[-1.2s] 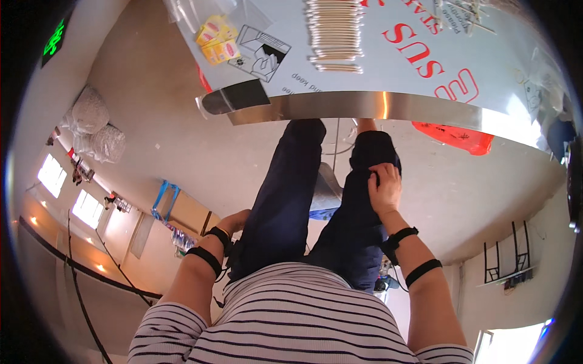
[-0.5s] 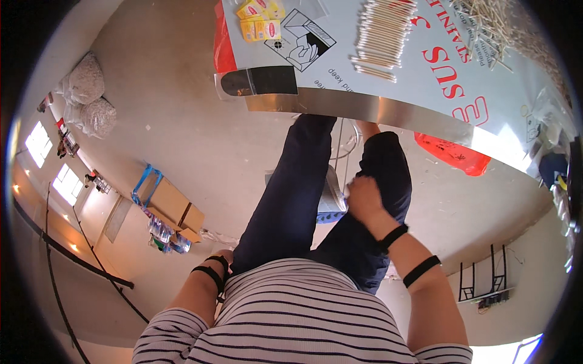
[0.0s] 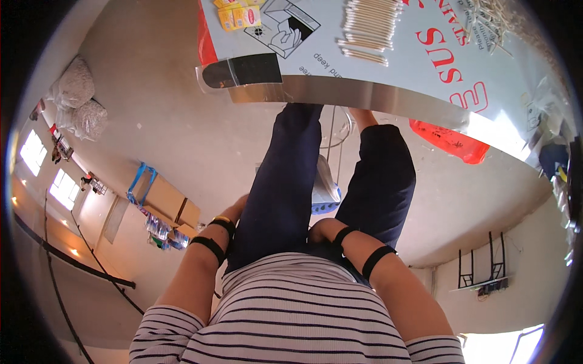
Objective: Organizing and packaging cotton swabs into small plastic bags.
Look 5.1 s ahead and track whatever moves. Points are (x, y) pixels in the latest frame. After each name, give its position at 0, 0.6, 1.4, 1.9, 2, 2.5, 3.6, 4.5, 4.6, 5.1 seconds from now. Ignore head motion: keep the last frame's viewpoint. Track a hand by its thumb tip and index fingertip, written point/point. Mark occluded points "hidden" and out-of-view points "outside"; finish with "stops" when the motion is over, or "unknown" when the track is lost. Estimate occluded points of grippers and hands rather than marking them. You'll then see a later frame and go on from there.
row of aligned cotton swabs: (370, 25) (370, 25) (370, 25) (370, 25) (370, 25) (370, 25) (370, 25) (368, 8) stops
left hand: (260, 201)/(261, 194) (259, 172)/(261, 167) (269, 179)/(266, 177) (267, 158)/(271, 153) (269, 153)/(274, 148) (267, 122)/(269, 114) (345, 27)/(341, 6) (368, 12)/outside (368, 8)/outside (357, 11)/outside
right hand: (310, 245)/(310, 246) (316, 186)/(323, 175) (316, 175)/(317, 162) (334, 153)/(334, 144) (336, 151)/(337, 141) (347, 137)/(353, 132) (425, 141)/(424, 132) (432, 39)/(436, 40) stops

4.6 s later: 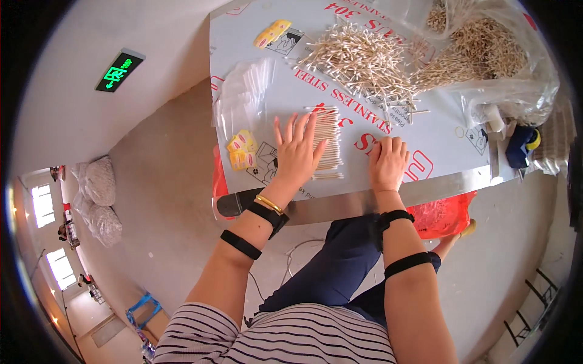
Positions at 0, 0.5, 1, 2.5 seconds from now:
left hand: (325, 141)/(313, 114) (319, 145)/(309, 121) (323, 134)/(311, 108) (345, 150)/(330, 113)

